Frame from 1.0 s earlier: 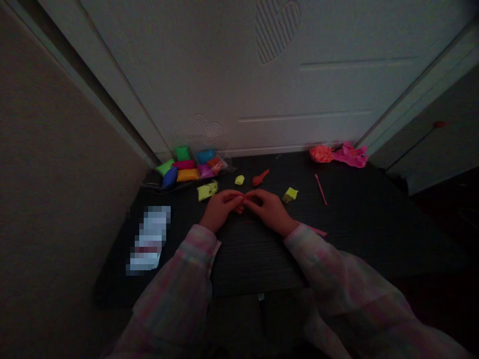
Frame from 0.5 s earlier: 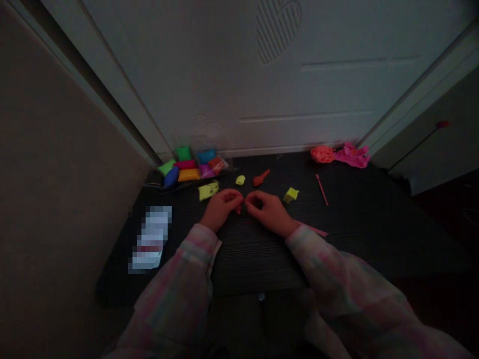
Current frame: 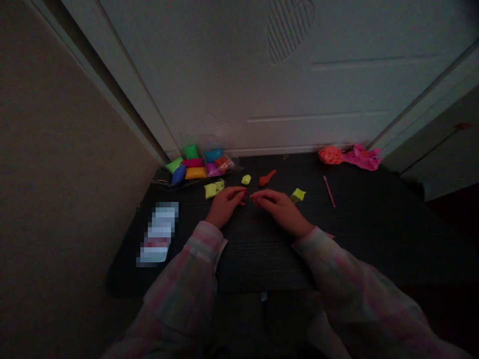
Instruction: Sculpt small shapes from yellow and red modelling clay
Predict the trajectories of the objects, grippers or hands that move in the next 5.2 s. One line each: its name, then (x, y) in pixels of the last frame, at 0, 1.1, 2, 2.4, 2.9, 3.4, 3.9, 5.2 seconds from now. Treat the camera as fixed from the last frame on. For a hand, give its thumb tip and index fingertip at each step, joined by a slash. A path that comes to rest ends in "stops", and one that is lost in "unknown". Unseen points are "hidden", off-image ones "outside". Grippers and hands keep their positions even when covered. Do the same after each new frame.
left hand: (245, 193)/(248, 190) (248, 201)/(252, 199) (247, 196)/(250, 195) (246, 195)/(249, 195) (245, 194)/(247, 195) (244, 194)/(247, 195) (248, 194)/(251, 195) (258, 204)/(257, 200)
right hand: (256, 201)/(250, 198) (251, 224)/(247, 224) (259, 204)/(261, 194) (260, 198)/(259, 193) (261, 200)/(260, 192) (260, 199)/(262, 191) (261, 199)/(262, 194) (257, 201)/(258, 198)

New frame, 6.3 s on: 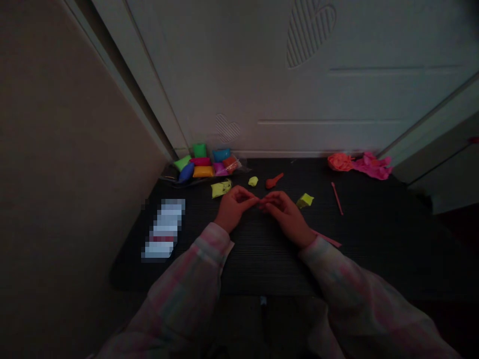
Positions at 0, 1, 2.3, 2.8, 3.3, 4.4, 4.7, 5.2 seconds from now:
small red clay piece: (260, 200) (249, 194) (240, 189) (251, 191) (242, 190) (252, 193) (249, 190) (253, 192)
left hand: (259, 200)/(251, 197) (249, 188)/(252, 194) (240, 183)/(242, 199) (250, 190)/(252, 189) (241, 183)/(242, 200) (253, 193)/(253, 191) (249, 189)/(253, 188) (254, 194)/(254, 190)

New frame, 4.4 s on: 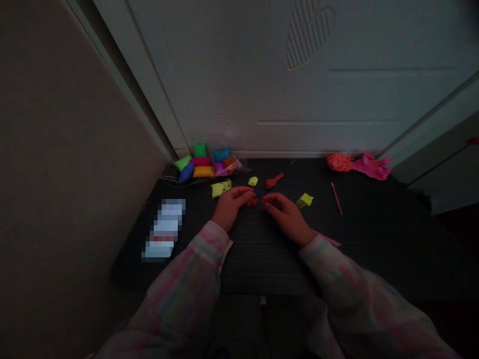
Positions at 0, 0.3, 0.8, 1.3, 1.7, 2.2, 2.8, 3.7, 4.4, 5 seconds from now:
small red clay piece: (251, 192) (249, 189) (253, 192) (255, 198) (256, 200) (250, 190) (250, 196) (251, 191) (251, 192) (256, 214)
left hand: (253, 193)/(253, 191) (249, 189)/(253, 188) (254, 194)/(254, 189) (257, 198)/(253, 195) (258, 201)/(249, 197) (251, 191)/(253, 190) (254, 195)/(249, 195) (251, 191)/(254, 193) (252, 192)/(253, 192) (259, 251)/(261, 247)

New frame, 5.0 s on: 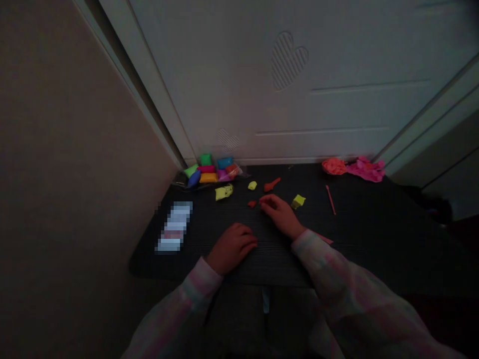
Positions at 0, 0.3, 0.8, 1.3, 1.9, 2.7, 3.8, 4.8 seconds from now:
small red clay piece: (253, 213) (255, 223) (260, 241) stops
left hand: (256, 246)/(258, 244) (260, 250)/(266, 241) (228, 239)/(233, 232) (223, 235)/(228, 232) (222, 235)/(228, 233) (221, 235)/(226, 233) (219, 232)/(221, 231) (218, 233)/(224, 230)
right hand: (261, 204)/(259, 202) (262, 203)/(260, 201) (247, 217)/(253, 223) (245, 224)/(252, 226) (238, 240)/(245, 243) (255, 211)/(261, 219) (235, 228)/(238, 229) (239, 226)/(245, 225)

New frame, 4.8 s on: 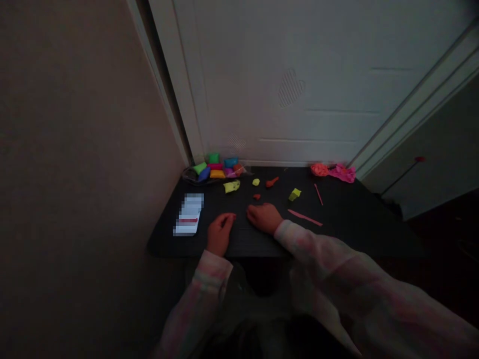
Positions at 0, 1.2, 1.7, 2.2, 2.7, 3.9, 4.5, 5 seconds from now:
right hand: (248, 214)/(251, 215) (245, 218)/(249, 221) (246, 218)/(250, 220) (250, 208)/(254, 211) (250, 205)/(255, 209) (261, 194)/(263, 202) (260, 215)/(262, 218) (276, 225)/(274, 226)

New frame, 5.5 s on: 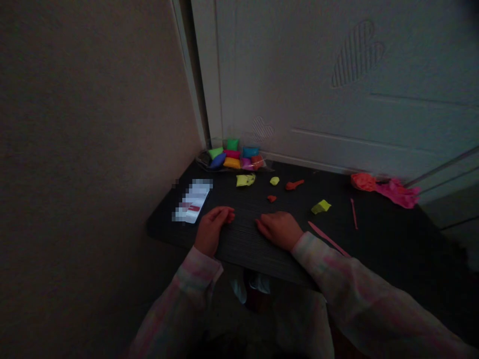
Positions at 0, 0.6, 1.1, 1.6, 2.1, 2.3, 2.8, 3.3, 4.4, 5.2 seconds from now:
right hand: (257, 224)/(263, 229) (259, 215)/(264, 219) (255, 215)/(260, 219) (251, 219)/(255, 221) (250, 215)/(254, 218) (248, 217)/(252, 219) (245, 220)/(249, 221) (246, 218)/(251, 220) (247, 216)/(254, 218) (243, 224)/(250, 226)

